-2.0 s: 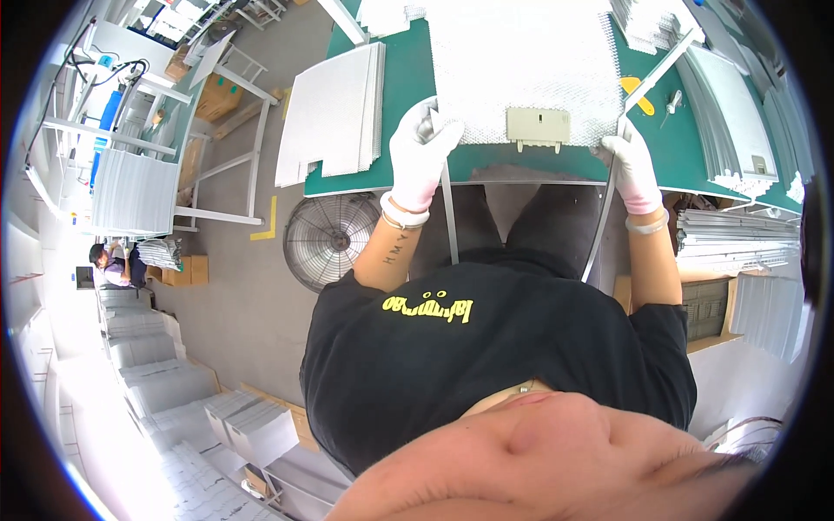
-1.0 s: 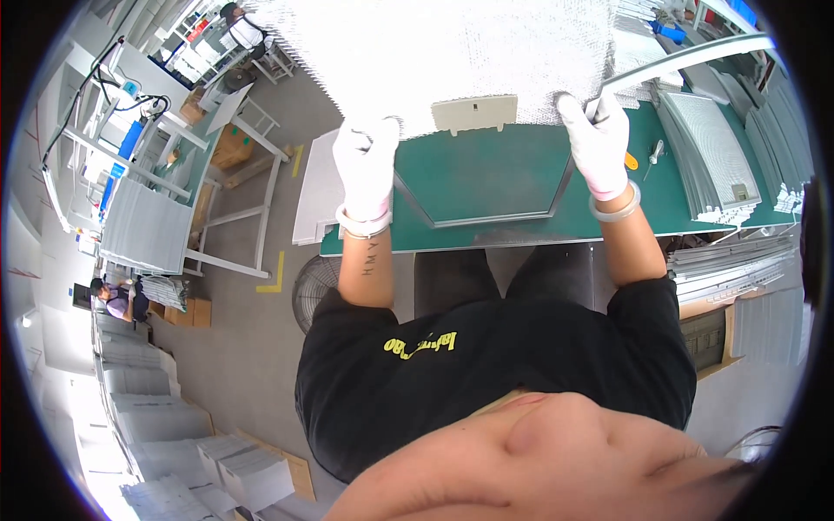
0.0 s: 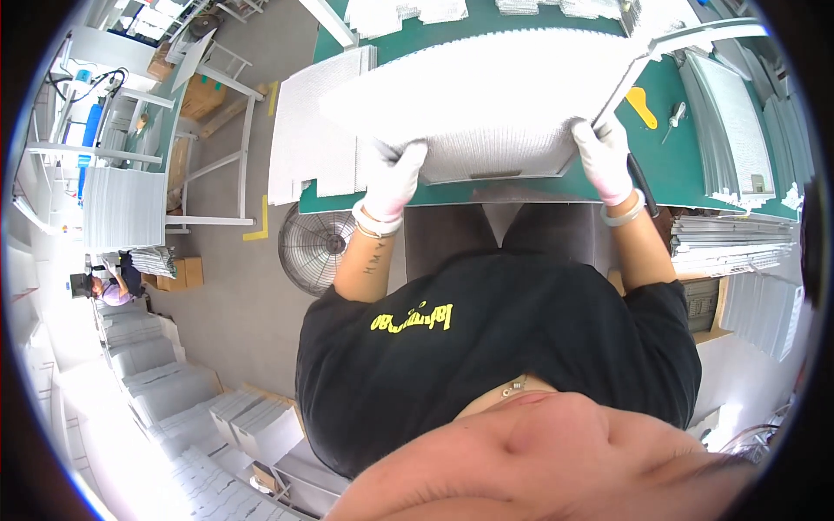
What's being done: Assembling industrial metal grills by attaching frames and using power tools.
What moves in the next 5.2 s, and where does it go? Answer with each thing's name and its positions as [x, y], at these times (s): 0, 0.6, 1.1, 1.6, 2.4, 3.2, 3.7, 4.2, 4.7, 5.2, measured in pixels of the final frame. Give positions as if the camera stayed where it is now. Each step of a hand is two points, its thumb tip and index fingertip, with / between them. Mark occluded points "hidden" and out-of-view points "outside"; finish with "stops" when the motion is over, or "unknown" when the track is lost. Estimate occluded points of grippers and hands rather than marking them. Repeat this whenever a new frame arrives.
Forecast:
metal mesh filter panel with aluminium frame: [485, 104] [509, 162] [519, 281] [519, 229] [523, 135] [509, 156] [515, 265] [518, 267] [519, 257] [486, 125]
left hand: [416, 135]/[409, 125] [358, 184]/[376, 167] [436, 216]/[451, 192] [337, 328]/[375, 287] [364, 140]/[360, 132] [384, 179]/[390, 165] [446, 218]/[461, 186] [432, 198]/[442, 175] [425, 197]/[434, 180] [375, 150]/[360, 133]
right hand: [575, 113]/[571, 102] [659, 138]/[635, 126] [644, 361]/[636, 305] [647, 201]/[648, 207] [540, 173]/[558, 133] [628, 137]/[621, 133] [629, 296]/[644, 272] [625, 305]/[643, 280] [632, 279]/[644, 251] [624, 106]/[607, 82]

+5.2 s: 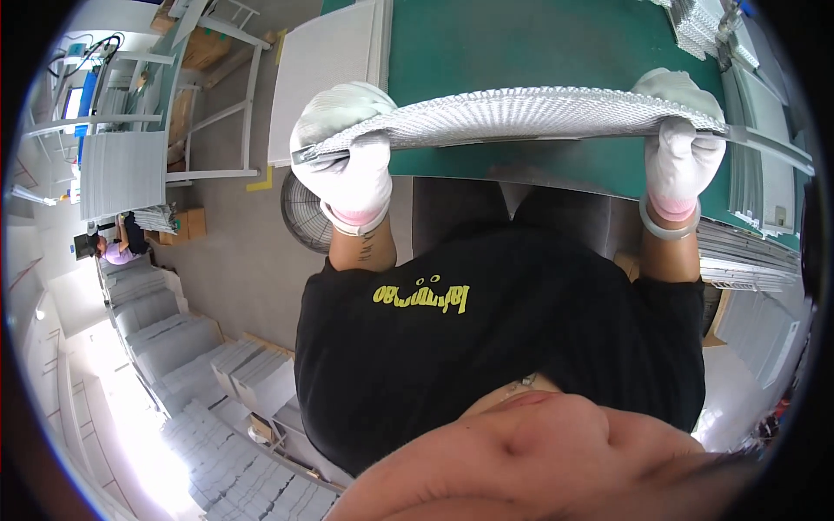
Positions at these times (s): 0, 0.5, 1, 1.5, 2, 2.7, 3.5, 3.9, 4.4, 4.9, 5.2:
metal mesh filter panel with aluminium frame: [515, 115] [520, 82] [502, 95] [478, 93] [478, 97] [498, 58] [506, 49] [504, 48] [505, 48] [501, 49] [497, 48]
mallet with yellow-green tip and black handle: [655, 146] [655, 146] [655, 146] [655, 146] [655, 146] [676, 149] [735, 180] [731, 168] [757, 195] [660, 157] [692, 168]
left hand: [377, 137]/[361, 111] [376, 60]/[374, 50] [396, 64]/[379, 40] [375, 45]/[326, 26] [354, 52]/[326, 26] [639, 108]/[679, 118] [649, 107]/[631, 75] [646, 105]/[634, 70] [638, 94]/[646, 70] [631, 94]/[641, 67] [627, 93]/[637, 65]
right hand: [674, 118]/[658, 84] [653, 61]/[648, 6] [616, 60]/[567, 14] [565, 39]/[496, 7] [567, 47]/[505, 14] [671, 166]/[676, 156] [737, 221]/[750, 175] [728, 212]/[737, 163] [722, 216]/[748, 184] [644, 191]/[672, 157] [663, 197]/[692, 162]

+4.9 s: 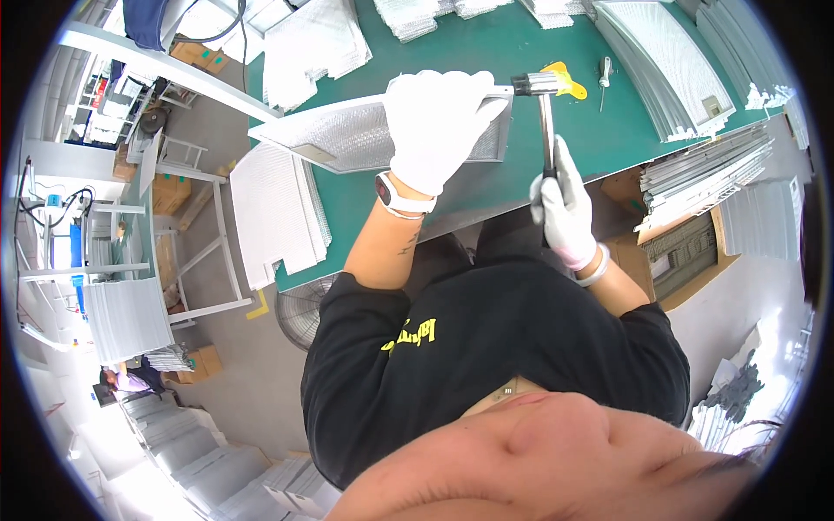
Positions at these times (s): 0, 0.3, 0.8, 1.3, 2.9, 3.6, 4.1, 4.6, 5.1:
metal mesh filter panel with aluminium frame: [371, 133] [369, 134] [367, 131] [366, 132] [364, 139] [375, 119] [358, 157] [340, 152] [365, 182]
mallet with yellow-green tip and black handle: [547, 141] [578, 131] [547, 142] [573, 101] [551, 127] stops
power drill with grey screw feeder attachment: hidden hidden hidden hidden hidden hidden [330, 50] [350, 53] [399, 133]
left hand: [494, 106]/[486, 79] [490, 106]/[482, 79] [489, 102]/[481, 74] [488, 104]/[478, 74] [510, 95]/[484, 90] [524, 94]/[504, 76] [511, 101]/[493, 87] [502, 113]/[488, 93] [492, 124]/[472, 106]
right hand: [554, 178]/[566, 132] [572, 173]/[584, 125] [544, 190]/[551, 140] [602, 148]/[587, 94] unknown

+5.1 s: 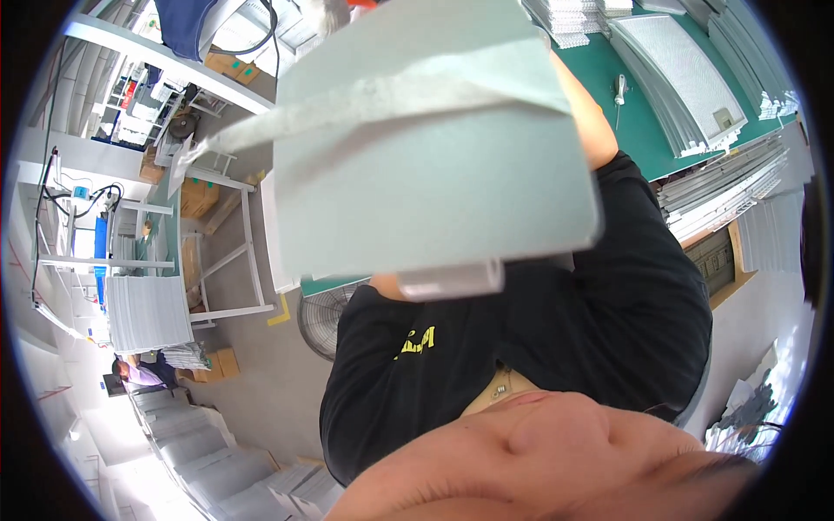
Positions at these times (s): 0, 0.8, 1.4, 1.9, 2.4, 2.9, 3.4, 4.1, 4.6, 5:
metal mesh filter panel with aluminium frame: [390, 189] [411, 225] [512, 250] [513, 256] [526, 265] [511, 246] [475, 223] [484, 200] [482, 194] [472, 167]
mallet with yellow-green tip and black handle: [569, 144] [569, 144] [569, 144] [569, 144] [569, 144] [569, 144] [569, 144] [447, 134] [458, 131] [457, 208]
power drill with grey screw feeder attachment: [430, 143] [444, 108] [442, 142] [412, 170] [433, 186] [490, 87] hidden hidden hidden hidden
left hand: [516, 141]/[497, 123] [430, 302]/[436, 295] [492, 238]/[470, 240] [498, 245]/[484, 231] [513, 258]/[506, 231] [490, 230]/[479, 213] [430, 204]/[414, 181] [447, 266]/[455, 263] [449, 271]/[450, 253] [425, 263]/[391, 244]
right hand: outside outside outside [554, 75]/[465, 11] [525, 103]/[453, 111] outside [663, 57]/[679, 38] [473, 144]/[454, 119] [484, 139]/[464, 116] [501, 217]/[474, 197]

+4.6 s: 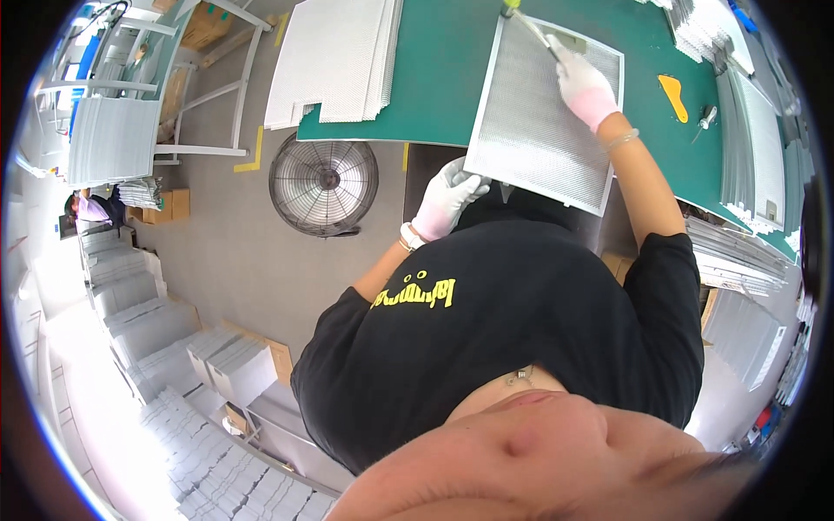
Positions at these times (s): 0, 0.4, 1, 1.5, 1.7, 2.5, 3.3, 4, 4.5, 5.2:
metal mesh filter panel with aluminium frame: [545, 115] [548, 83] [548, 83] [540, 97] [539, 113] [752, 148] [762, 138] stops
mallet with yellow-green tip and black handle: [547, 44] [532, 113] [501, 132] [657, 91] [664, 90] stops
notched metal mesh sheet: [328, 59] [328, 59] [328, 59] [328, 59] [328, 59] [334, 45] [516, 69] stops
notched metal mesh sheet: hidden hidden hidden hidden hidden hidden hidden outside outside [510, 72]
left hand: [475, 175]/[477, 158] [451, 157]/[423, 122] [451, 164]/[435, 134] [525, 179]/[530, 168] [504, 199]/[505, 198] [360, 101]/[320, 84] [549, 142]/[529, 106] outside outside [433, 86]/[435, 77]
right hand: [562, 66]/[552, 36] [558, 146]/[542, 112] [540, 160]/[513, 130] [661, 114]/[664, 87] [626, 86]/[635, 55] [768, 216]/[769, 221] [573, 93]/[569, 67] [573, 95]/[563, 68] [570, 90]/[561, 64] [574, 105]/[591, 80]

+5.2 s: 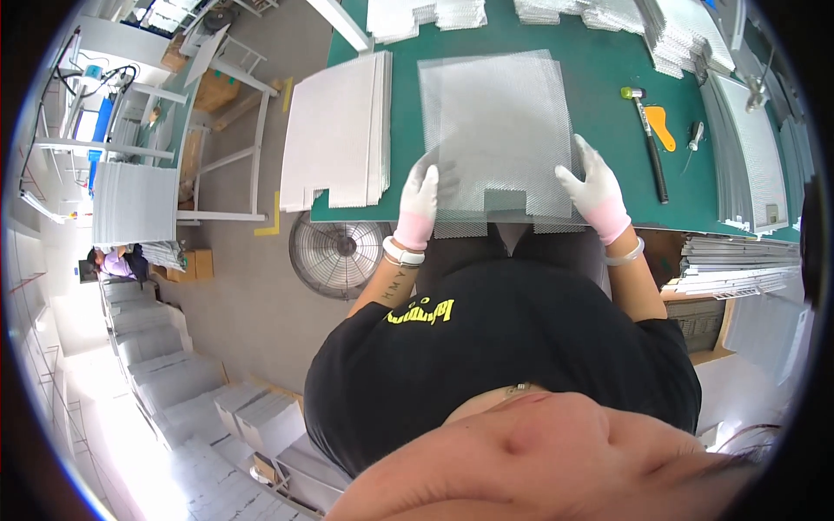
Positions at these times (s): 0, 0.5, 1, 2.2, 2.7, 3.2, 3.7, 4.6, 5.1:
notched metal mesh sheet: [502, 130] [502, 130] [502, 130] [501, 135] [503, 135] [523, 122] stops
notched metal mesh sheet: [498, 143] [484, 145] [485, 146] [500, 135] [503, 135] [523, 122] stops
notched metal mesh sheet: [498, 141] [407, 111] [342, 139] stops
notched metal mesh sheet: [573, 10] [573, 10] [573, 10] [573, 10] [573, 10] [573, 10] outside outside [521, 115]
left hand: [429, 163]/[432, 151] [451, 184]/[444, 156] [444, 188]/[433, 157] [463, 175]/[447, 144] [463, 176]/[449, 144] [489, 179]/[483, 141] [483, 179]/[473, 143] [476, 158]/[472, 134] [480, 163]/[438, 126]
right hand: [563, 162]/[577, 133] [493, 98]/[503, 61] [505, 140]/[517, 89] [553, 173]/[563, 145] [553, 173]/[564, 146] [635, 26]/[642, 20] outside outside [583, 167]/[586, 143]

